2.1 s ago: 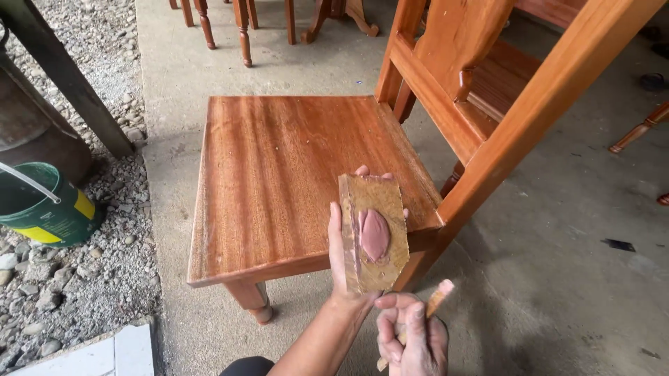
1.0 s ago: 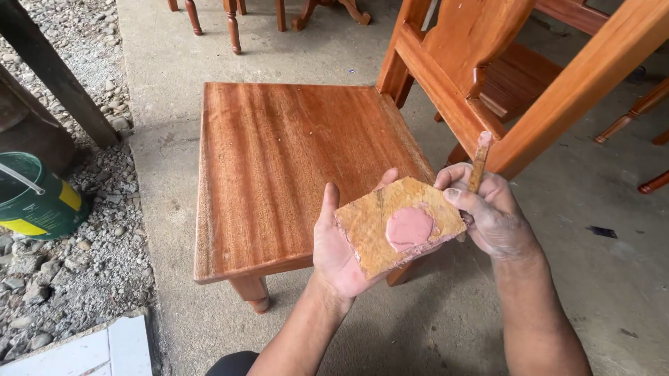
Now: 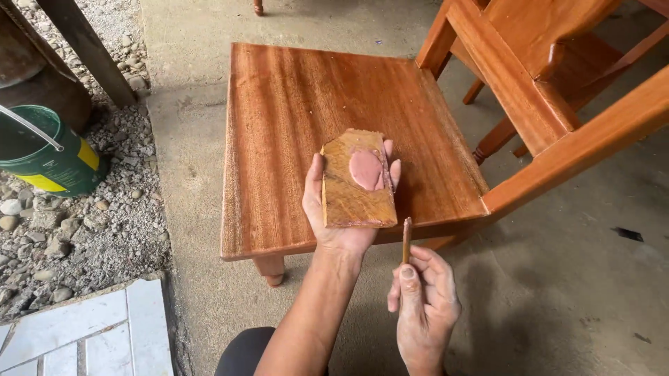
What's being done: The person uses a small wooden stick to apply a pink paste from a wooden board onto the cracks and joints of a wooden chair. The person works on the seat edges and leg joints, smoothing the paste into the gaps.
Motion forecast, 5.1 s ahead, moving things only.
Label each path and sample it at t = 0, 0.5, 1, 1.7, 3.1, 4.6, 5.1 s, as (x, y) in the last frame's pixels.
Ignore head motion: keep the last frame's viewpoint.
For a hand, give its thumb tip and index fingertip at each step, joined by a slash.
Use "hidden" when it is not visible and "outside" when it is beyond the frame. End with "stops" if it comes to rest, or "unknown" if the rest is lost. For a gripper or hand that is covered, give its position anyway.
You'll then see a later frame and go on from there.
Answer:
wooden board with pink paste: (358, 180) (362, 190) (361, 188) (368, 183) (364, 185) (389, 197) (380, 189)
small wooden stick: (406, 261) (398, 251) (401, 268) (399, 256) (397, 248) (427, 264) (439, 259)
left hand: (317, 155)/(356, 133) (320, 169)/(341, 144) (315, 166)/(339, 137) (317, 160)/(348, 130) (315, 163)/(340, 135) (356, 155)/(395, 131) (342, 152)/(378, 128)
right hand: (407, 268)/(412, 249) (395, 261)/(401, 244) (405, 282)/(409, 263) (406, 264)/(404, 249) (396, 263)/(405, 244) (440, 278)/(438, 259) (449, 271)/(449, 252)

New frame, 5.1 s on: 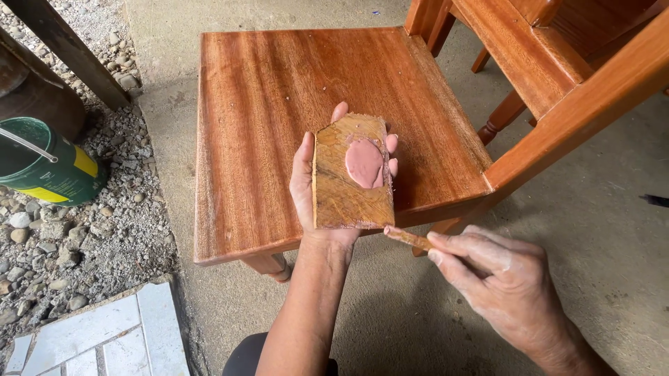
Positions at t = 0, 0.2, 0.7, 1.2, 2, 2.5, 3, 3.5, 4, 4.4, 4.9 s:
wooden board with pink paste: (352, 173) (348, 173) (352, 174) (336, 172) (324, 158) (330, 157) (298, 157) (273, 157) (240, 157) (290, 160) (329, 159)
small wooden stick: (423, 243) (418, 244) (408, 236) (430, 256) (468, 225) (467, 220) stops
left hand: (305, 137)/(343, 105) (297, 140)/(332, 113) (300, 145)/(333, 117) (289, 138)/(331, 108) (296, 125)/(334, 101) (302, 120)/(343, 97) unknown
right hand: (435, 255)/(433, 234) (425, 256)/(427, 234) (416, 248)/(421, 227) (437, 265)/(443, 240) (466, 230)/(471, 223) (465, 226)/(472, 219) (463, 226)/(470, 219) (465, 230)/(474, 221) stops

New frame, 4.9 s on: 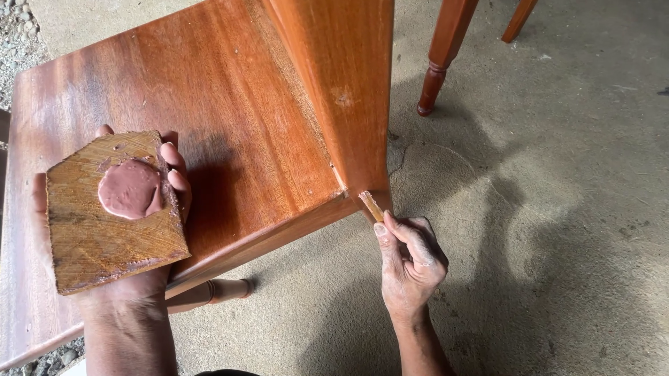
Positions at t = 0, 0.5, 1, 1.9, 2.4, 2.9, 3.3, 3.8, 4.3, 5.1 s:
wooden board with pink paste: (115, 212) (118, 208) (113, 211) (111, 215) (114, 211) (113, 206) (114, 208) (113, 205) (111, 208) (99, 204)
small wooden stick: (378, 216) (377, 220) (392, 222) (395, 229) (401, 227) (377, 226) (380, 226) (376, 221) stops
left hand: (28, 180)/(100, 123) (26, 180)/(98, 121) (97, 166)/(140, 127) (19, 184)/(91, 123) (10, 180)/(86, 116) (22, 181)/(98, 128) (22, 183)/(96, 122) (22, 182)/(98, 124) (18, 169)/(91, 115) (65, 170)/(97, 139)
right hand: (378, 229)/(385, 219) (377, 235)/(384, 222) (388, 236)/(396, 224) (396, 244)/(398, 228) (396, 238)/(401, 222) (383, 231)/(377, 224) (385, 233)/(382, 221) (380, 228)/(379, 217) (370, 225)/(378, 218) (374, 221)/(381, 215)

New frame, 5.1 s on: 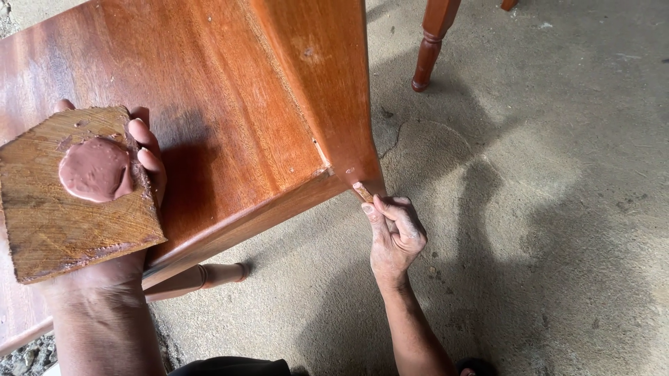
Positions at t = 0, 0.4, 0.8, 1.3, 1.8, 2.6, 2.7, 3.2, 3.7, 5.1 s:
small wooden stick: (370, 202) (370, 197) (367, 199) (375, 202) (369, 201) (381, 203) (399, 202) (369, 209) (366, 207) (412, 204)
left hand: (38, 158)/(70, 124) (13, 161)/(41, 125) outside (21, 167)/(47, 110) (26, 165)/(56, 108) outside outside outside outside/(46, 108) outside/(49, 115)
right hand: (366, 206)/(373, 200) (367, 205)/(373, 199) (362, 206)/(369, 199) (370, 210)/(376, 204) (368, 209)/(374, 202) (379, 210)/(387, 205) (391, 210)/(400, 204) (367, 218)/(374, 210) (364, 217)/(370, 208) (399, 212)/(414, 200)

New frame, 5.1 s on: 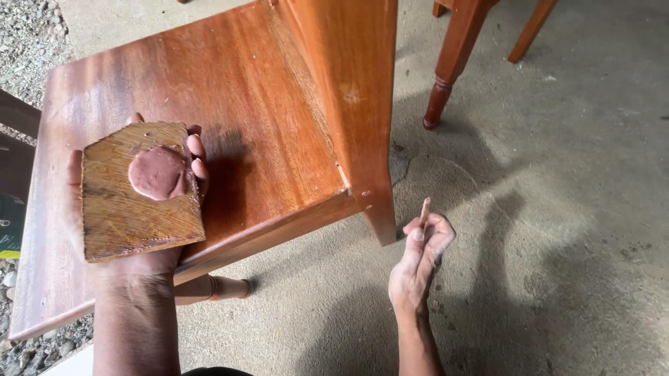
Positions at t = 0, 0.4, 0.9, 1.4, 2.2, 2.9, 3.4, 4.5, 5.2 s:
small wooden stick: (422, 221) (380, 220) (376, 220) (378, 224) (373, 221) (378, 217) (390, 221) (384, 212) (384, 223)
right hand: (410, 227)/(424, 218) (378, 232)/(387, 219) (372, 231)/(381, 219) (377, 236)/(385, 224) (370, 231)/(378, 221) (375, 229)/(382, 219) (385, 233)/(395, 222) (380, 225)/(388, 214) (380, 232)/(388, 222)

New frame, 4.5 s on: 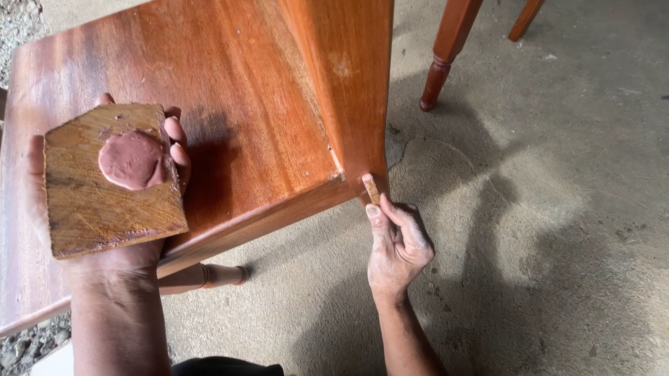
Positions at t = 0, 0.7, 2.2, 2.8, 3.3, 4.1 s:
wooden board with pink paste: (114, 181) (112, 187) (110, 192) (100, 198) (65, 212) (75, 200)
small wooden stick: (376, 198) (377, 210) (415, 185) (469, 182) outside hidden
varnished wooden chair with worn seat: (240, 118) (240, 118) (240, 118) (240, 118) (240, 118) (174, 148)
left hand: (24, 149)/(102, 100) (22, 153)/(99, 101) (17, 160)/(88, 110) (4, 167)/(47, 123) outside/(5, 134) (10, 178)/(45, 140)
right hand: (373, 212)/(380, 201) (372, 220)/(380, 209) (370, 197)/(423, 173) (447, 181)/(459, 171) outside (343, 96)/(339, 86)

